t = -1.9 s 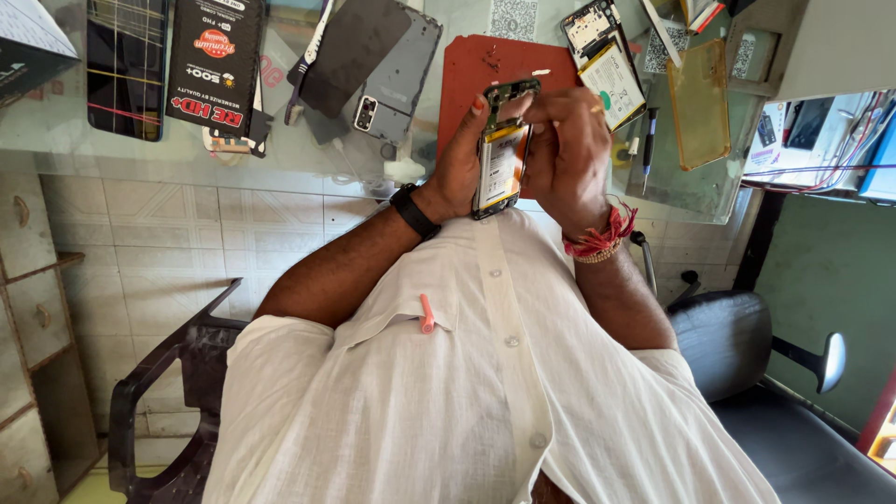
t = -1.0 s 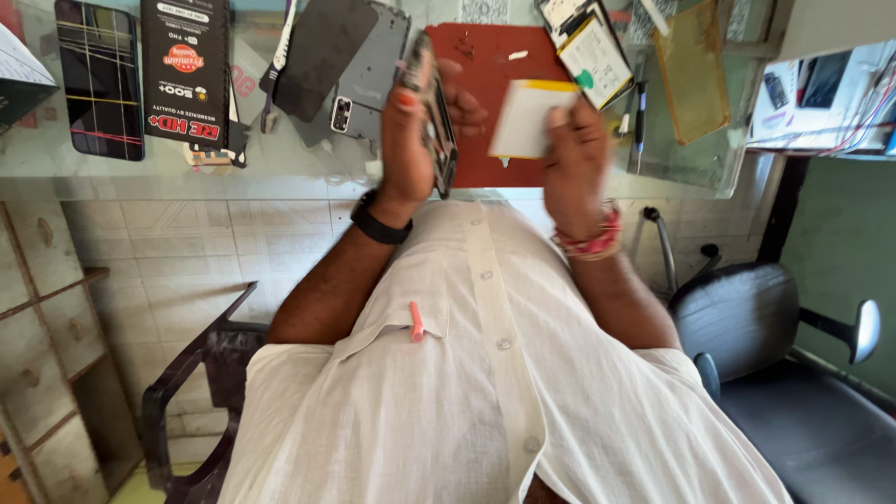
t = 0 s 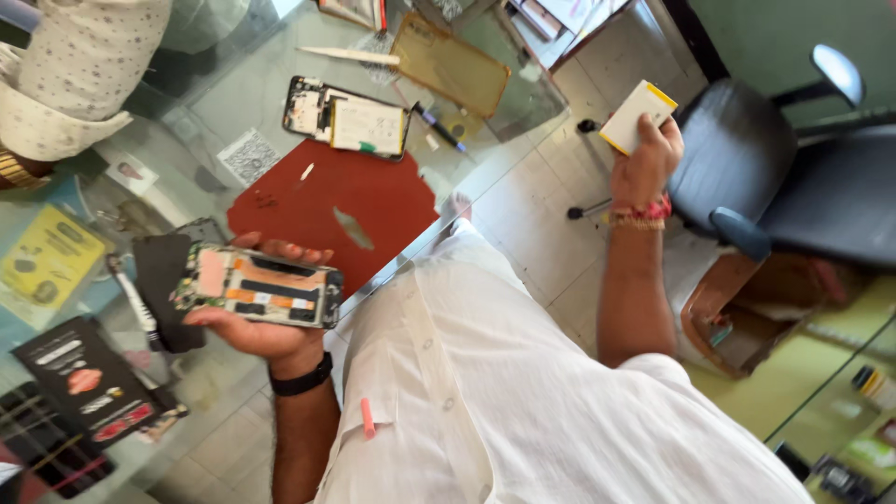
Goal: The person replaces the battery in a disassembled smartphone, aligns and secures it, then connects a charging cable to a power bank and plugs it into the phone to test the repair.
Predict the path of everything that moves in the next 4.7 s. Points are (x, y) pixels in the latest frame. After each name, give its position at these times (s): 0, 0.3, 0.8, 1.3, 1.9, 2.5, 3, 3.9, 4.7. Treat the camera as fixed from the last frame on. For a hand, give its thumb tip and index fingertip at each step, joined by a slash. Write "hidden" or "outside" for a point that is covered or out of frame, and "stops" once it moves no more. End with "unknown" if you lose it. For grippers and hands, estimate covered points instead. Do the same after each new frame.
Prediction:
disassembled smartphone: (260, 287) (253, 335) (248, 359) (262, 344) (270, 344) (273, 340) (260, 346) (284, 338) (296, 330)
white battery with yellow edge: (638, 116) (570, 41) (532, 80) (483, 129) stops
battery with green pull tab: (367, 126) (367, 126) (367, 126) (367, 126) (376, 149) (444, 324) (433, 314) (302, 367) (309, 354)
left hand: (184, 320)/(255, 245) (176, 391)/(237, 306) (180, 420)/(225, 320) (201, 391)/(253, 298) (204, 391)/(267, 293) (195, 391)/(264, 271) (192, 407)/(244, 271) (262, 406)/(289, 271) (273, 397)/(301, 263)
right hand: (647, 115)/(645, 100) (583, 45)/(587, 32) (538, 99)/(550, 96) (586, 104)/(586, 107) (387, 161)/(391, 154) (479, 304)/(474, 301) (462, 316)/(420, 295) (333, 357)/(281, 327) (335, 353)/(288, 324)

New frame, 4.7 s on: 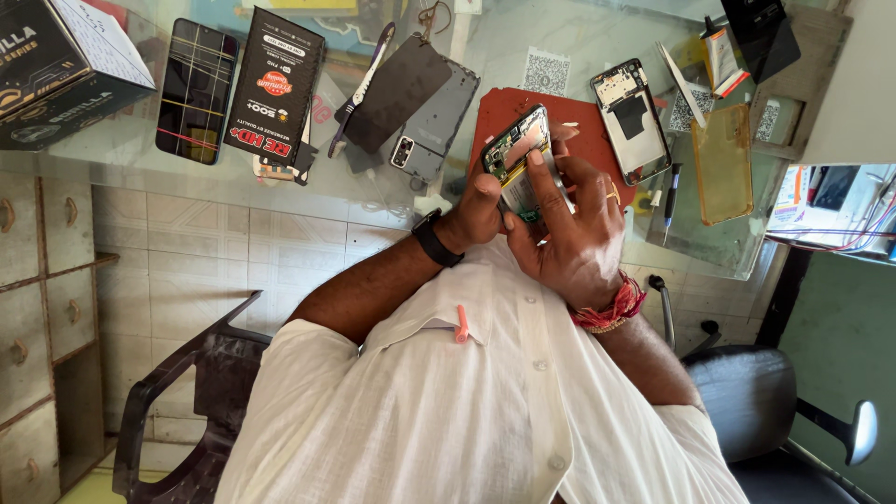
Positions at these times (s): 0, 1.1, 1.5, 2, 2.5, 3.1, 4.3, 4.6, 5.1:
disassembled smartphone: (524, 165) (509, 150) (503, 146) (538, 151) (544, 163) (528, 173) (523, 179) (515, 181) (503, 190)
battery with green pull tab: (529, 188) (509, 175) (506, 162) (587, 146) hidden hidden hidden hidden hidden
left hand: (476, 185)/(565, 131) (457, 152)/(549, 118) (436, 118)/(530, 104) (508, 143)/(544, 100) (536, 140)/(531, 121) (535, 148)/(526, 136) (533, 157)/(521, 137) (526, 158)/(511, 139) (509, 165)/(490, 150)
right hand: (511, 212)/(536, 154) (496, 208)/(530, 162) (507, 228)/(528, 182) (564, 207)/(565, 192) (566, 212)/(573, 193) (554, 181)/(551, 181) (551, 185)/(549, 185) (543, 188)/(543, 188) (531, 191)/(531, 192)

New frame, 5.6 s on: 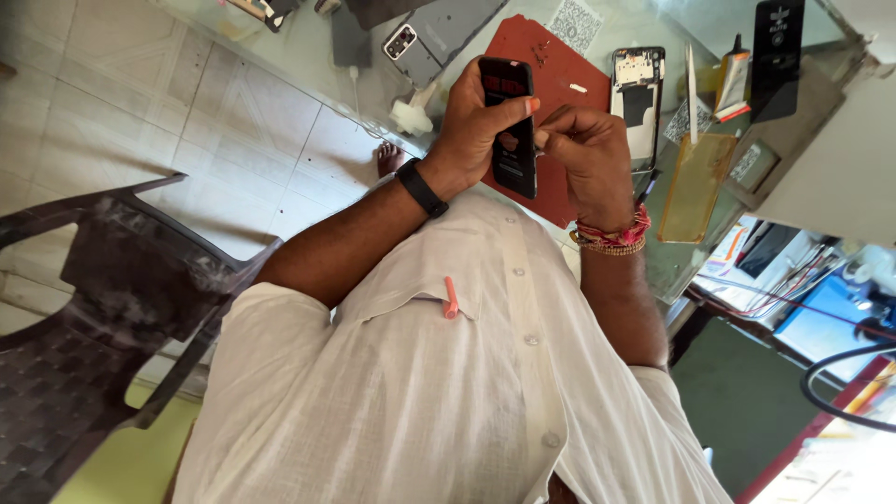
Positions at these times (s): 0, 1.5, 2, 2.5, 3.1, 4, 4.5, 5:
disassembled smartphone: (508, 127) (530, 100) (526, 101) (476, 85) (492, 86) (509, 89) (528, 111) hidden
left hand: (527, 101)/(510, 76) (501, 76)/(523, 65) (528, 109)/(523, 69) (471, 84)/(465, 47) (483, 70)/(491, 54) (518, 84)/(510, 52) (528, 91)/(525, 60) (465, 103)/(458, 96)
right hand: (539, 138)/(540, 138) (556, 141)/(553, 131) (549, 142)/(546, 132) (530, 124)/(540, 66) (535, 107)/(566, 41) (559, 164)/(583, 140) (556, 88)/(566, 77) unknown

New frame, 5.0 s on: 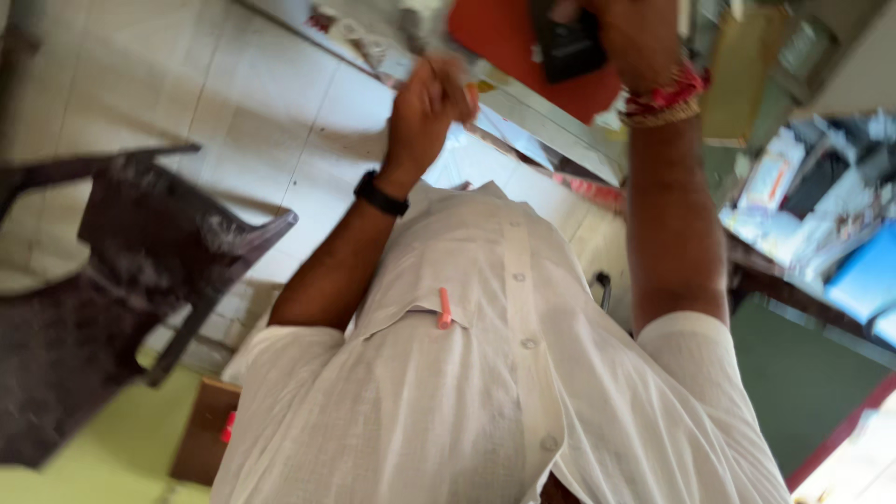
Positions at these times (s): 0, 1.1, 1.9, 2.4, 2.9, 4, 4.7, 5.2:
phone inner frame: (648, 18) (648, 18) (648, 18) (648, 18) (648, 18) (648, 18) (648, 18) outside
blue and black screwdriver: (686, 147) (686, 147) (686, 147) (686, 147) (686, 147) (703, 8) outside outside
black power bank: hidden hidden hidden hidden outside (285, 85) (287, 29) (287, 66)
white charging cable: hidden hidden hidden hidden (333, 97) (305, 177) (277, 130) (269, 155)
left hand: (465, 90)/(456, 83) (341, 4)/outside outside outside (306, 2)/(312, 2) (254, 120)/(289, 85) (229, 69)/(287, 10) (226, 106)/(278, 37)

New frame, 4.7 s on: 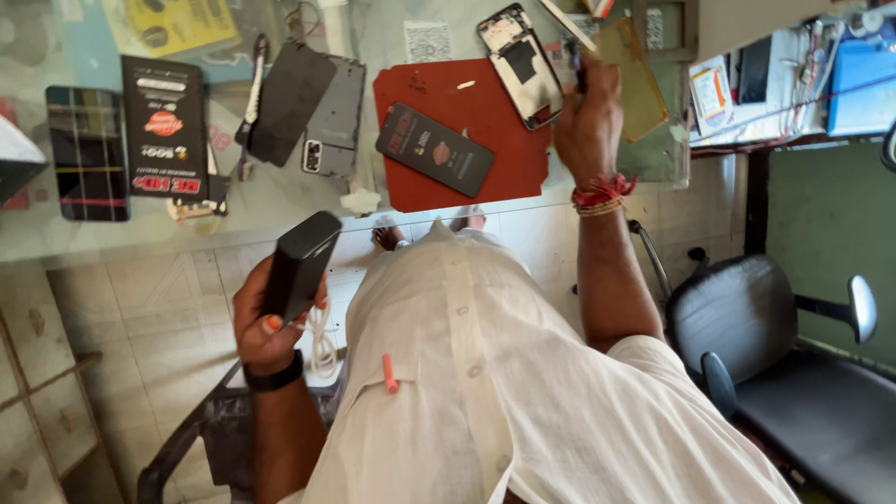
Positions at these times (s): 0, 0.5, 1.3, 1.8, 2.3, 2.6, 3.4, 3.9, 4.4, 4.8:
phone inner frame: (519, 64) (487, 73) (396, 39) stops
blue and black screwdriver: (580, 67) (510, 91) (499, 105) (453, 56) (451, 51) (475, 70) (554, 135) stops
black power bank: (300, 266) (314, 287) (374, 282) (401, 278) (427, 241) (520, 137) (535, 181) (529, 184) (529, 154) (535, 156)
white charging cable: (321, 340) (322, 360) (251, 276) (268, 278) (270, 244) (400, 80) (446, 120) (458, 184) (489, 171) (482, 182)
left hand: (272, 321)/(295, 249) (280, 345)/(296, 269) (343, 340)/(341, 251) (370, 332)/(376, 249) (399, 289)/(414, 212) (480, 157)/(531, 104) (524, 224)/(539, 160) (444, 197)/(439, 170) (466, 159)/(473, 155) (452, 205)/(458, 178)
right hand: (571, 82)/(582, 64) (483, 109)/(516, 64) (491, 108)/(495, 95) (441, 71)/(450, 63) (442, 60)/(453, 51) (542, 132)/(544, 118) (508, 218)/(547, 137) (511, 216)/(535, 162) (505, 185)/(532, 139) (511, 184)/(532, 141)

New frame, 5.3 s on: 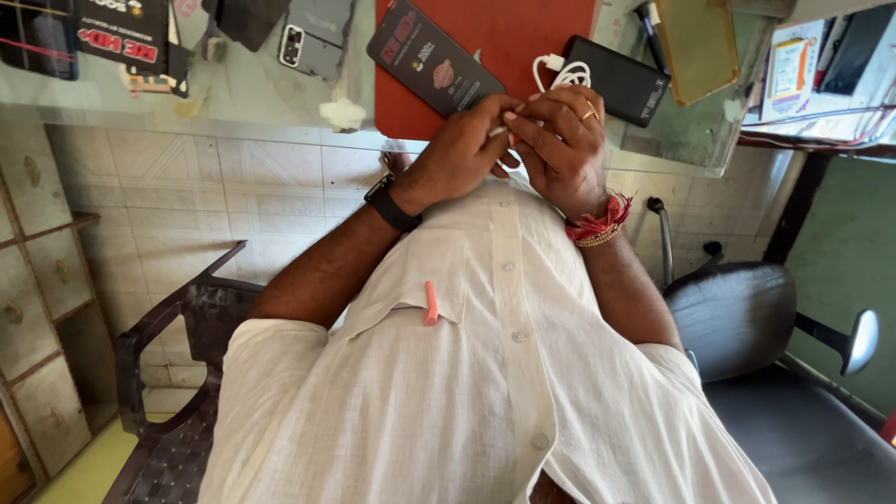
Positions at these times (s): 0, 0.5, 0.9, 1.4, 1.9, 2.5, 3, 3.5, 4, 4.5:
disassembled smartphone: (434, 64) (446, 63) (473, 46) (504, 48) (484, 51) (488, 52) (550, 40) (546, 57) (541, 65) (529, 66)
white charging cable: (566, 78) (572, 71) (581, 60) (590, 40) (591, 44) (594, 43) (633, 44) (621, 52) stops
left hand: (512, 133)/(521, 107) (448, 106)/(467, 55) (462, 113)/(497, 60) (461, 96)/(512, 25) (443, 91)/(479, 22) (441, 90)/(481, 37) (478, 96)/(530, 22) (479, 120)/(537, 41) (475, 114)/(523, 43) (468, 118)/(513, 44)
right hand: (510, 134)/(508, 119) (507, 117)/(505, 116) (523, 112)/(523, 108) (531, 98)/(532, 97) (530, 105)/(530, 99) (530, 101)/(530, 97) (559, 88)/(568, 78) (562, 93)/(570, 82) (553, 95)/(556, 89) (542, 93)/(545, 94)

